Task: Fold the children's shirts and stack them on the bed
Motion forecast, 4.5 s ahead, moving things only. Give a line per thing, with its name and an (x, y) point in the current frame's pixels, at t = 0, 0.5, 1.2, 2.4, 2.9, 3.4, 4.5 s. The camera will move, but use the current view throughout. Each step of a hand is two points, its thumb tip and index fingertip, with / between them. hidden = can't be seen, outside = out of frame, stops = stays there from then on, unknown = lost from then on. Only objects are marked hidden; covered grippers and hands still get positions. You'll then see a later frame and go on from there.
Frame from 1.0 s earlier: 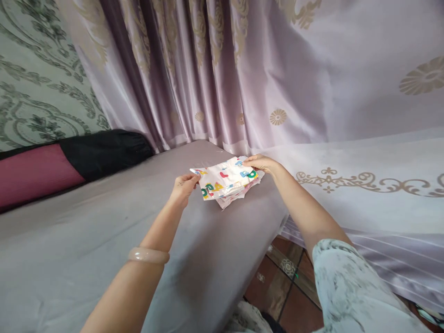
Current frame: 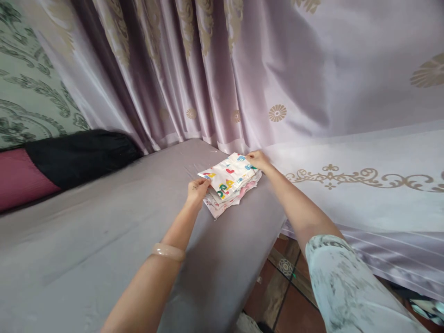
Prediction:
white shirt with colorful letters: (229, 175) (227, 177) (227, 176) (204, 190) stops
left hand: (213, 179)/(212, 184) (213, 187)/(213, 192) (222, 183)/(215, 176) (160, 218)/(146, 208) (44, 285)/(31, 272) outside unknown
right hand: (245, 159)/(246, 163) (247, 163)/(246, 166) (236, 163)/(235, 159) unknown

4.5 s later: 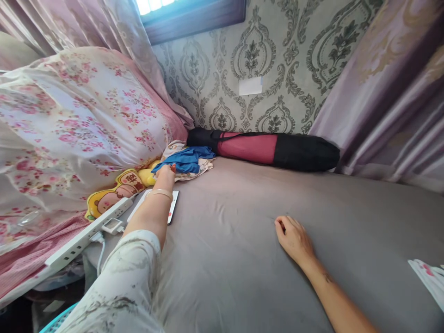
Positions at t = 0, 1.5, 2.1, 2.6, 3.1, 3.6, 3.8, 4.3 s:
blue Pepsi T-shirt: hidden (264, 206) (315, 224) (301, 238) (290, 233) (294, 234) (296, 234) (306, 236)
right hand: (278, 223)/(276, 226) (295, 212)/(289, 215) (389, 217)/(378, 213) (337, 236)/(325, 230) (306, 222)/(298, 217) (314, 215)/(309, 216) (328, 212)/(322, 212) (374, 216)/(362, 214)

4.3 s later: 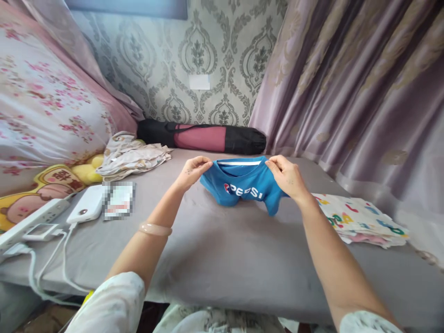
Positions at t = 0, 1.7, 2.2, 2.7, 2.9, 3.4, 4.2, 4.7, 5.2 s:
blue Pepsi T-shirt: (241, 186) (235, 142) (237, 155) (237, 174) (236, 163) (240, 157) (241, 162) (247, 245) (227, 227)
left hand: (214, 164)/(212, 166) (210, 110)/(209, 113) unknown
right hand: (267, 162)/(266, 165) (277, 110)/(275, 116) (276, 102)/(275, 107) (272, 116)/(277, 121) (280, 119)/(281, 126) (277, 105)/(277, 110) (320, 116)/(309, 114) (366, 87)/(351, 87) (254, 171)/(253, 173)

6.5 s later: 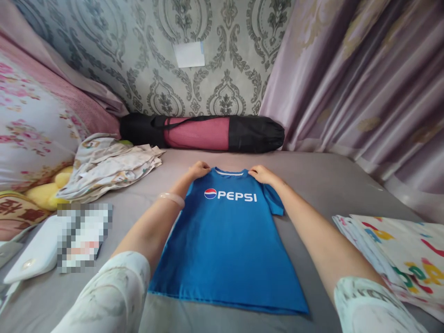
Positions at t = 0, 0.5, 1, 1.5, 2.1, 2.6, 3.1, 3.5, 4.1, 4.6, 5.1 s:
blue Pepsi T-shirt: (230, 231) (231, 232) (226, 232) (227, 234) (226, 234) (226, 234) (226, 233) (225, 233) (225, 233) (225, 233) (226, 242)
left hand: (212, 170)/(210, 172) (214, 168)/(213, 168) (197, 171)/(191, 177) (196, 177)/(192, 175) (186, 179)/(180, 178) (175, 176)/(176, 176) (177, 175)/(175, 172) (223, 182)/(216, 173) (203, 188)/(198, 177) (170, 246)/(167, 231) (154, 303)/(163, 259)
right hand: (248, 173)/(249, 176) (247, 171)/(248, 172) (266, 175)/(272, 184) (279, 183)/(281, 185) (282, 187)/(277, 190) (285, 188)/(286, 187) (277, 183)/(277, 183) (236, 184)/(239, 175) (259, 186)/(260, 178) (296, 276)/(290, 267) (301, 305)/(289, 282)

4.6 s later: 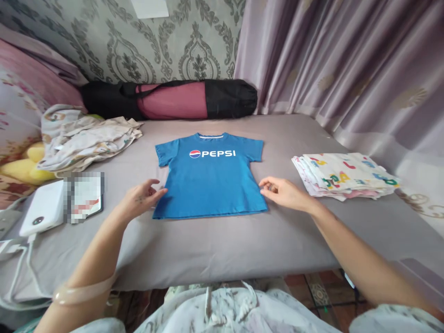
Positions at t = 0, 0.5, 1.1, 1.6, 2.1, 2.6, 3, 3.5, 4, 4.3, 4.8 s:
left hand: (167, 189)/(162, 184) (162, 218)/(163, 197) (153, 212)/(162, 195) (152, 218)/(162, 214) (167, 195)/(171, 196) (198, 167)/(192, 157) (196, 173)/(191, 163) (203, 214)/(210, 197) (207, 211)/(211, 208) (203, 198)/(202, 185) (212, 197)/(207, 183)
right hand: (262, 191)/(259, 188) (265, 207)/(258, 197) (268, 204)/(259, 201) (267, 213)/(258, 218) (249, 195)/(247, 202) (222, 167)/(224, 157) (231, 168)/(233, 157) (239, 208)/(230, 192) (224, 209)/(217, 209) (208, 205)/(202, 190) (221, 184)/(216, 181)

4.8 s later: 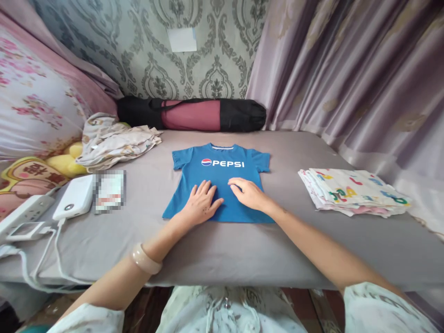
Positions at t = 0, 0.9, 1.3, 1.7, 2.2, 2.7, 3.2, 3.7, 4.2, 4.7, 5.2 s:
left hand: (222, 201)/(217, 188) (227, 206)/(224, 188) (226, 204)/(222, 188) (223, 203)/(216, 187) (223, 203)/(216, 186) (222, 202)/(216, 186) (222, 203)/(216, 186) (222, 203)/(216, 186) (222, 203)/(216, 187) (213, 195)/(204, 182) (213, 196)/(204, 183)
right hand: (231, 189)/(226, 187) (229, 151)/(234, 147) (228, 151)/(234, 147) (212, 161)/(215, 155) (216, 148)/(216, 148) (221, 149)/(219, 147) (220, 146)/(219, 146) (222, 144)/(219, 145) (221, 150)/(229, 145) (202, 155)/(206, 149) (200, 151)/(205, 146)

